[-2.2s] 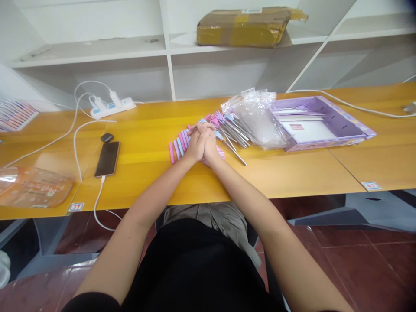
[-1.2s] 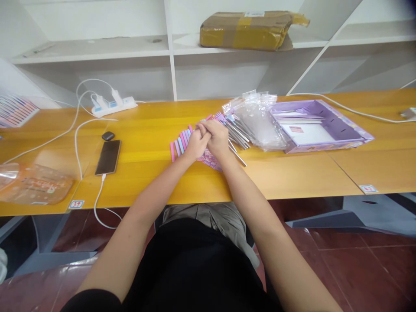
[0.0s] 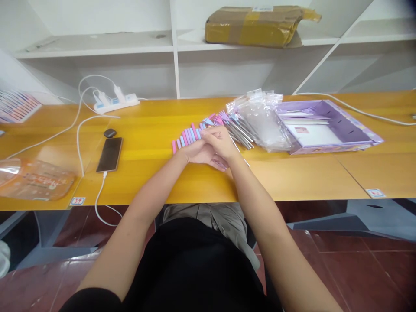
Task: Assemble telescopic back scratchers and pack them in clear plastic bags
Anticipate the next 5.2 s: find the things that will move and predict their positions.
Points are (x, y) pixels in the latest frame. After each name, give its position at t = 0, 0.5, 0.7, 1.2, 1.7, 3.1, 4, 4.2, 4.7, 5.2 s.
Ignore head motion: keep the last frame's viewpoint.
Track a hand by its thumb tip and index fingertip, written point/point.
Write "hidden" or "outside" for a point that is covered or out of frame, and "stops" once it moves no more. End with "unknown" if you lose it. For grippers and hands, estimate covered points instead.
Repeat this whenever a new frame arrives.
pink handle grip: (174, 148) (174, 148) (174, 148) (174, 148) (174, 148) (176, 143) (184, 147) stops
telescopic metal rod with pink claw: hidden hidden hidden hidden hidden (255, 117) (220, 135) stops
left hand: (219, 131)/(230, 156) (220, 134)/(233, 152) (223, 144)/(231, 148) (221, 141)/(230, 152) (225, 133)/(231, 143) (184, 143)/(184, 145) (191, 150)/(195, 143) stops
right hand: (199, 131)/(214, 142) (198, 133)/(212, 142) (193, 139)/(192, 143) (197, 135)/(191, 142) (197, 129)/(198, 138) (249, 113)/(249, 121) (218, 133)/(219, 135) stops

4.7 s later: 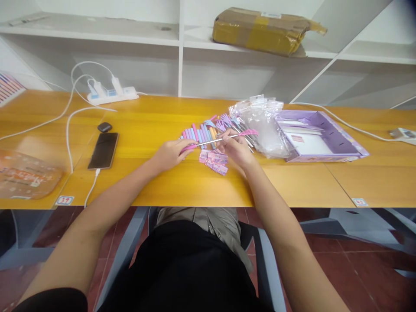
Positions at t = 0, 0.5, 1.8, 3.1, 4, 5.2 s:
pink handle grip: (187, 149) (187, 149) (188, 151) (189, 155) (193, 153) (195, 157)
telescopic metal rod with pink claw: (224, 139) (224, 139) (222, 141) (218, 147) (216, 145) (215, 152)
left hand: (192, 151)/(196, 146) (193, 151)/(195, 146) (193, 152)/(196, 148) (195, 157)/(196, 151) (195, 155)/(193, 153) (200, 158)/(199, 162)
right hand: (223, 137)/(223, 139) (222, 138)/(221, 139) (218, 141)/(220, 144) (207, 150)/(206, 150) (235, 124)/(215, 140) (219, 138)/(202, 153)

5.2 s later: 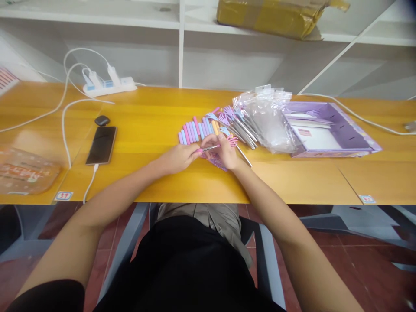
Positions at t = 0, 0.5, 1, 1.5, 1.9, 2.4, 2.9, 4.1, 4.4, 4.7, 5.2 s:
pink handle grip: (196, 153) (181, 143) hidden hidden hidden (121, 153) (130, 153) (163, 149) (171, 149) (131, 146) (136, 150)
telescopic metal rod with pink claw: (216, 146) (201, 135) (198, 145) (206, 143) (213, 154) (220, 160) (222, 155) (202, 158) (208, 152) (221, 153) (224, 158)
left hand: (200, 153)/(199, 157) (185, 142)/(184, 147) (183, 148)/(180, 149) (154, 142)/(150, 144) (131, 147)/(126, 151) (128, 154)/(125, 152) (133, 154)/(132, 154) (189, 159)/(183, 160) (169, 147)/(165, 150) (131, 147)/(130, 149) (129, 151)/(139, 150)
right hand: (221, 132)/(203, 148) (209, 137)/(211, 121) (201, 144)/(200, 143) (249, 146)/(245, 141) (291, 157)/(285, 151) (304, 168)/(307, 167) (315, 159)/(303, 159) (212, 159)/(213, 160) (242, 152)/(237, 154) (304, 157)/(299, 160) (306, 163)/(302, 165)

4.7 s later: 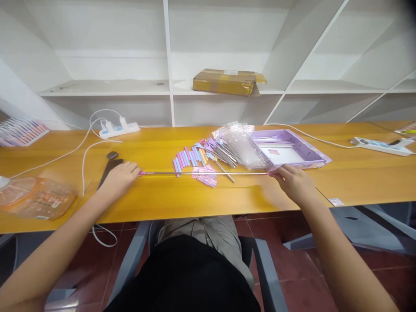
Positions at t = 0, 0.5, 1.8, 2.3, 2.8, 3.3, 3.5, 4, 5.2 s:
pink handle grip: (138, 173) (141, 176) hidden hidden (140, 176) (143, 177) (157, 175) (184, 175) (180, 177)
telescopic metal rod with pink claw: (208, 173) (212, 177) (197, 182) (198, 177) (208, 175) (210, 178) (209, 172) (197, 175) (194, 175)
left hand: (139, 173)/(137, 176) (137, 177)/(144, 176) (186, 183)/(182, 185) (176, 176)/(174, 179) (143, 176)/(143, 177) (145, 177)/(145, 179) (160, 175)/(161, 177) (186, 175)/(184, 175) (185, 178)/(182, 176)
right hand: (273, 172)/(271, 175) (276, 177)/(275, 179) (203, 182)/(205, 183) (219, 177)/(217, 179) (267, 174)/(268, 175) (269, 178)/(269, 181) (252, 169)/(250, 173) (203, 176)/(204, 176) (254, 148)/(256, 147)

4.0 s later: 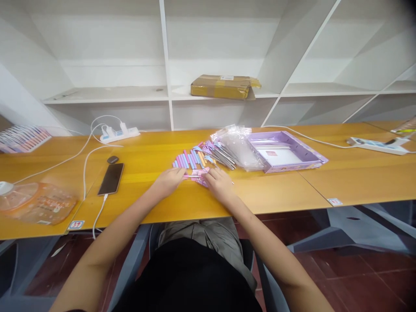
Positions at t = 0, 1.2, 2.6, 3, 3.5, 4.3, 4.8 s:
pink handle grip: (183, 177) (180, 179) (185, 176) (192, 178) (203, 182) (201, 188) (204, 188)
telescopic metal rod with pink claw: (196, 177) (193, 176) (199, 159) (185, 178) (187, 177) (186, 176) (179, 170)
clear plastic bag: hidden (244, 147) (179, 167) (154, 157) (154, 158) (153, 155) (157, 159)
left hand: (186, 177)/(184, 177) (184, 180)/(181, 177) (189, 180)/(186, 182) (178, 167)/(180, 170) (178, 167)/(180, 170) (181, 169)/(181, 170) (175, 165)/(175, 169)
right hand: (202, 177)/(203, 178) (252, 149)/(254, 148) (193, 158)/(194, 162) (202, 184)/(201, 193) (204, 180)/(201, 187) (196, 186)/(194, 181) (212, 198)/(206, 187)

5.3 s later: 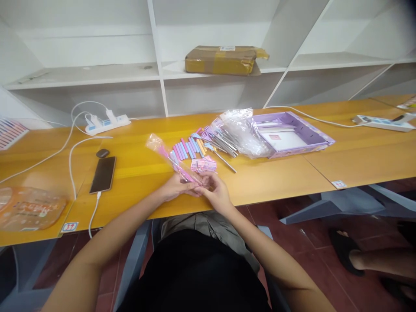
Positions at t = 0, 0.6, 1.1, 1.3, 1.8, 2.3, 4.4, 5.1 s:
pink handle grip: (191, 179) (186, 177) (193, 178) (193, 177) (192, 178) (194, 183) hidden (187, 239)
telescopic metal rod with pink claw: (170, 159) (176, 160) (185, 153) (184, 152) (183, 153) (189, 156) hidden (190, 207)
clear plastic bag: (173, 161) (178, 163) (186, 156) (185, 155) (183, 156) (188, 157) hidden (189, 217)
left hand: (197, 183)/(198, 183) (189, 173)/(191, 176) (200, 189)/(197, 182) (201, 191)/(196, 185) (199, 192)/(198, 181) (201, 197)/(204, 186) unknown
right hand: (195, 188)/(200, 176) (200, 190)/(196, 192) (197, 186)/(198, 186) (199, 184)/(200, 181) (196, 187)/(199, 176) (194, 192)/(197, 183) (216, 167)/(216, 164) (214, 173)/(210, 177)

